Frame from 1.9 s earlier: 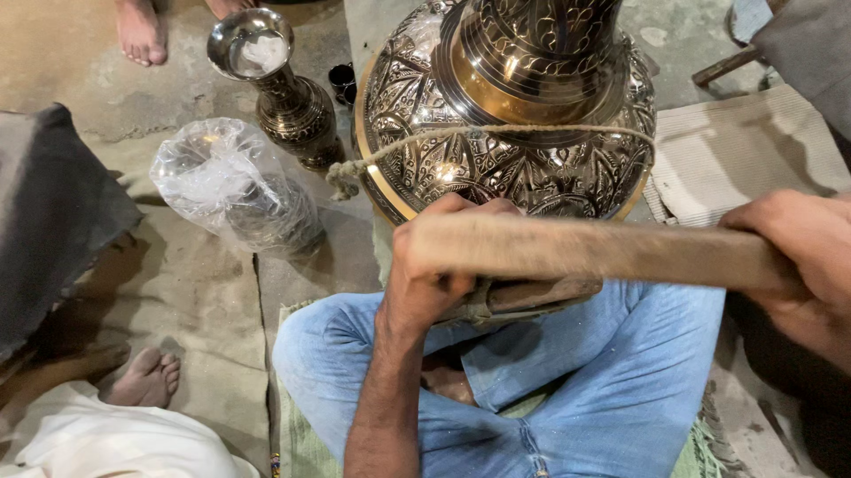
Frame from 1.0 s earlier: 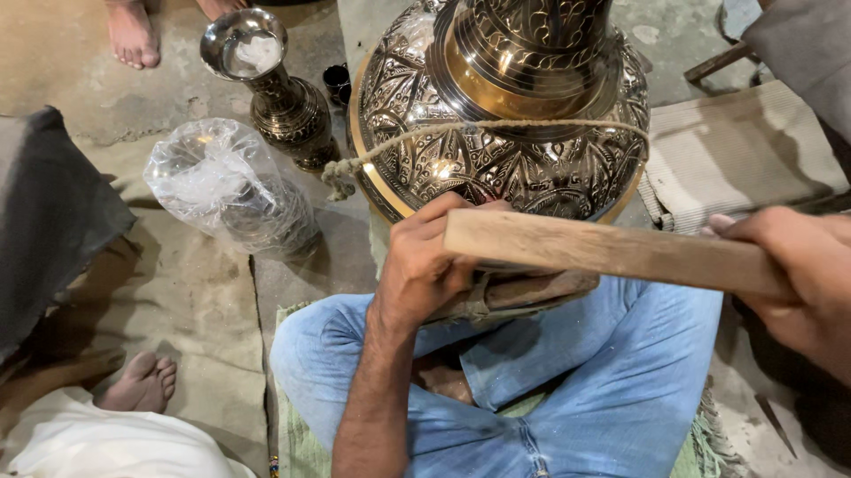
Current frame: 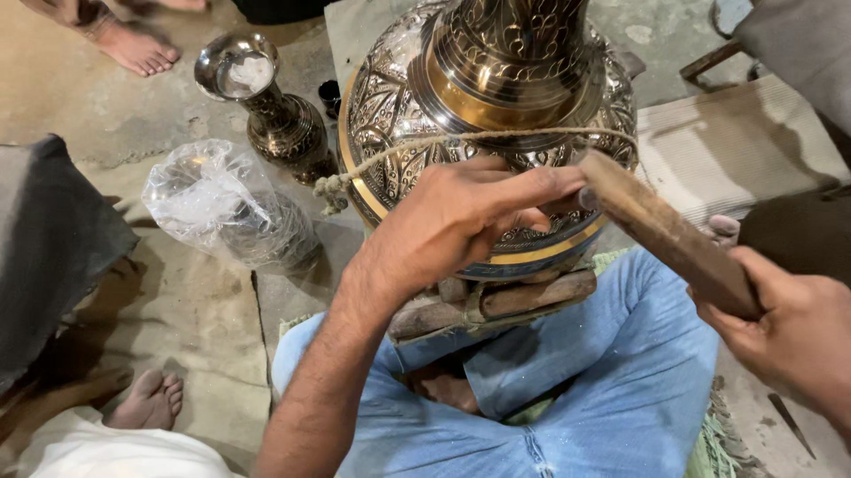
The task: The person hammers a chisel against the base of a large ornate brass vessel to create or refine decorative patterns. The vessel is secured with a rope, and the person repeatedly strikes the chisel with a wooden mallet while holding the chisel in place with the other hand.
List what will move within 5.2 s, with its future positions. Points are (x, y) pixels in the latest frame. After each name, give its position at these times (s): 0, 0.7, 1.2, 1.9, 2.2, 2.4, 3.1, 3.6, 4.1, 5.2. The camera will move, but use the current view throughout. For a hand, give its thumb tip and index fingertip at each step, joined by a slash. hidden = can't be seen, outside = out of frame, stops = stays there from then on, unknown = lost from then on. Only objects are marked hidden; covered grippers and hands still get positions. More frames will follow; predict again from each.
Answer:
flat wooden mallet stick: (672, 236) (798, 250) (698, 233) (672, 240) (766, 257) (688, 249) (697, 267) (622, 256) (645, 210) (753, 250)
small metal chisel: (580, 199) (569, 204) (561, 215) (551, 222) (548, 224) (546, 227) (538, 235) (491, 224) (441, 212) (584, 196)
left hand: (501, 215)/(576, 168) (498, 218)/(563, 176) (492, 230)/(564, 176) (490, 237)/(540, 202) (485, 238)/(536, 203) (495, 240)/(529, 209) (485, 253)/(512, 225) (486, 270)/(517, 224) (468, 207)/(470, 190) (514, 215)/(580, 173)
right hand: (689, 294)/(707, 273) (738, 286)/(725, 281) (723, 296)/(730, 267) (725, 267)/(731, 253) (768, 255)/(753, 243) (720, 268)/(739, 271) (713, 289)/(724, 248) (710, 293)/(717, 238) (696, 265)/(711, 236) (683, 292)/(693, 269)

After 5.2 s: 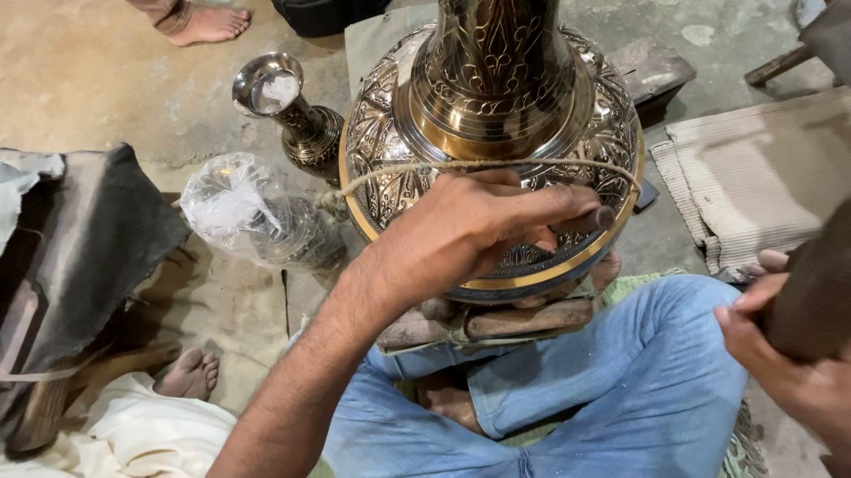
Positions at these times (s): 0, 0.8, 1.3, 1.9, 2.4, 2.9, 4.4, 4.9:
flat wooden mallet stick: (818, 285) (689, 246) (816, 279) (764, 272) (809, 292) (679, 275) (713, 290) (682, 331)
small metal chisel: (592, 219) (593, 231) (593, 238) (593, 248) (591, 253) (537, 242) (541, 265) (512, 279)
left hand: (519, 234)/(586, 195) (522, 248)/(589, 196) (543, 259)/(578, 221) (540, 259)/(587, 227) (547, 256)/(595, 229) (541, 278)/(588, 228) (502, 274)/(526, 244) (498, 290)/(512, 254)
right hand: (728, 325)/(740, 300) (728, 298)/(749, 284) (731, 300)/(741, 283) (726, 302)/(745, 282) (719, 304)/(744, 281) (728, 311)/(736, 298) (783, 296)/(787, 273) (776, 312)/(761, 256)

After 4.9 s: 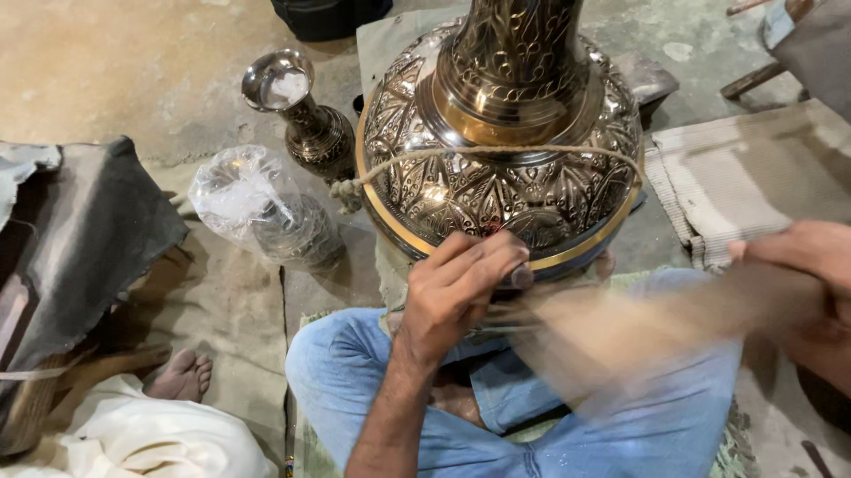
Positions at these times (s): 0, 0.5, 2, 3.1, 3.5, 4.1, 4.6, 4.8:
flat wooden mallet stick: (672, 325) (654, 204) (574, 257) (575, 279) (562, 308) (578, 279) (579, 341) (591, 360)
small metal chisel: (517, 272) (483, 214) hidden (495, 246) (491, 255) (483, 268) (480, 274) (488, 273)
left hand: (502, 283)/(518, 246) (496, 227)/(472, 198) (501, 252)/(480, 227) (515, 254)/(496, 230) (515, 255)/(497, 235) (229, 332)/(255, 308) (78, 358)/(153, 336) (76, 357)/(144, 324)
right hand: (757, 305)/(742, 253) (729, 250)/(725, 216) (694, 271)/(685, 216) (696, 297)/(695, 239) (690, 294)/(699, 240) (704, 298)/(695, 242) (722, 283)/(699, 232) (730, 286)/(703, 229)

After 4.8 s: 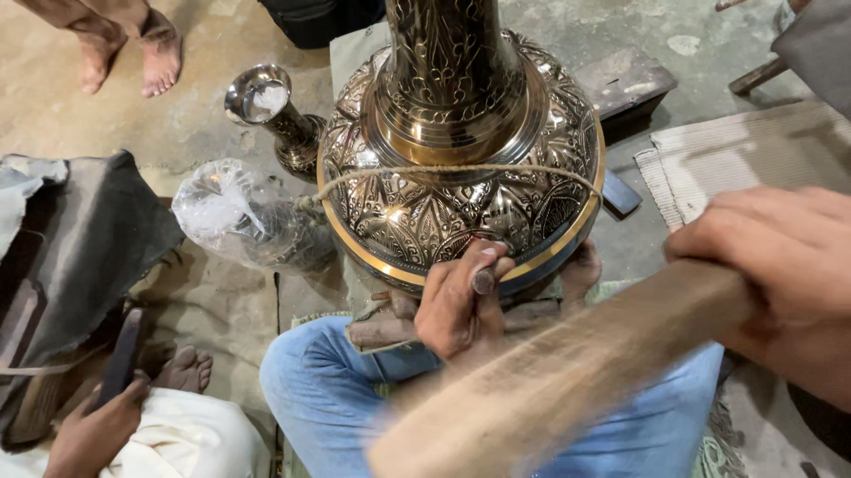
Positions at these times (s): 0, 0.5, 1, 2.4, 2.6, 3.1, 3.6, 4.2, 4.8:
flat wooden mallet stick: (565, 372) (578, 300) (601, 371) (718, 211) (785, 199) (724, 207) (639, 223) (619, 228) (615, 240)
small metal chisel: (485, 275) (489, 272) (492, 284) (580, 190) (584, 198) (578, 201) hidden hidden hidden
left hand: (90, 353)/(151, 324) (111, 333)/(166, 317) (491, 287)/(493, 264) (535, 219)/(578, 170) (537, 227)/(577, 182) (536, 233)/(573, 182) (539, 242)/(562, 182) (524, 251)/(557, 198) (512, 259)/(539, 227)
right hand: (712, 299)/(680, 240) (717, 301)/(694, 246) (694, 281)/(691, 244) (684, 307)/(690, 275) (696, 293)/(700, 272) (713, 262)/(716, 247) (704, 264)/(710, 252) (688, 261)/(700, 249) (702, 274)/(704, 240)

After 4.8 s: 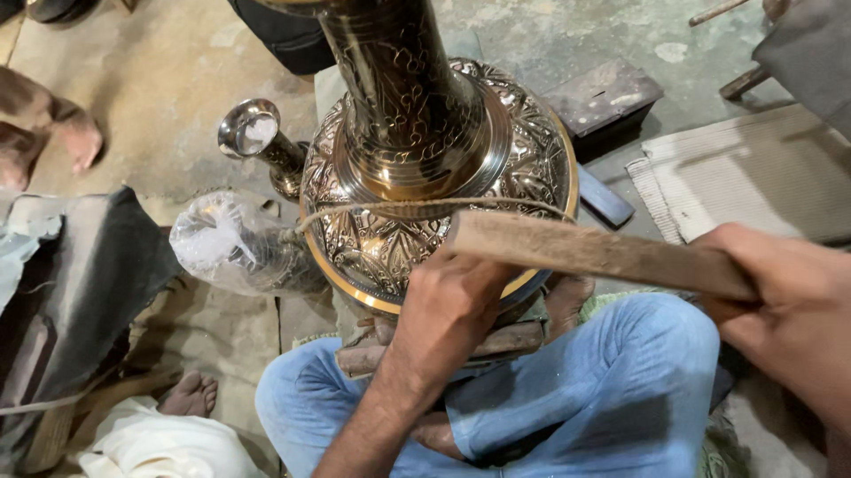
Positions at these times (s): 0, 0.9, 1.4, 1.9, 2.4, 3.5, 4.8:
flat wooden mallet stick: (605, 254) (660, 278) (600, 271) (626, 292) (579, 290) (642, 124) (690, 35)
small metal chisel: hidden (532, 256) (515, 260) (499, 264) (480, 260) (272, 226) (437, 253)
left hand: (498, 279)/(521, 247) (495, 293)/(519, 265) (498, 304)/(513, 281) (497, 310)/(508, 292) (508, 309)/(504, 261) (272, 219)/(250, 219) (454, 254)/(427, 234)
right hand: (694, 286)/(693, 252) (695, 288)/(696, 258) (678, 294)/(689, 262) (683, 302)/(683, 260) (668, 300)/(674, 271) (598, 168)/(597, 171) (772, 179)/(780, 142)

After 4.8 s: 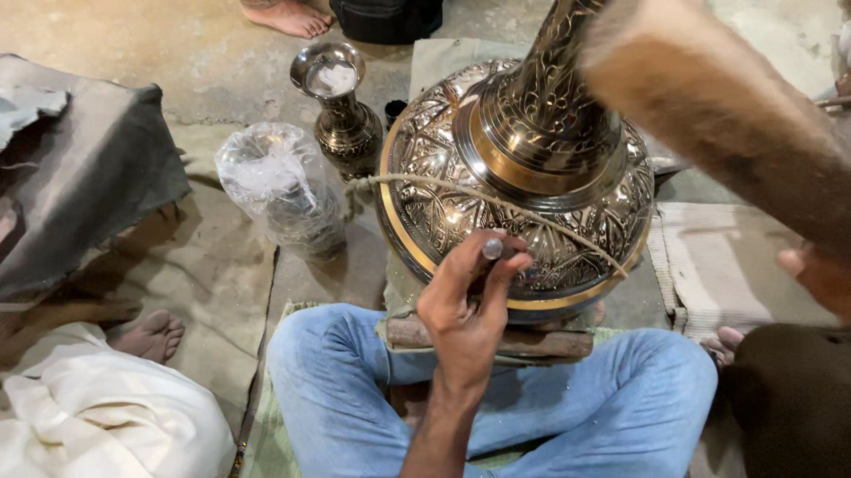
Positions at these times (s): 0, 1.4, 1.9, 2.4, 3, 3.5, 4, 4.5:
flat wooden mallet stick: (725, 126) (607, 286) (594, 317) (613, 300) (590, 306) (587, 308) (579, 318) (589, 328)
left hand: (508, 257)/(494, 230) (500, 287)/(495, 274) (507, 296)/(505, 280) (499, 289)/(496, 282) (515, 291)/(518, 272) (510, 304)/(515, 279) (499, 294)/(509, 272) (512, 308)/(518, 274)
right hand: (758, 265)/(772, 236) (756, 306)/(765, 263) (737, 328)/(750, 288) (735, 337)/(726, 284) (747, 337)/(715, 272) (707, 323)/(707, 284) (693, 350)/(702, 309) (702, 359)/(708, 317)

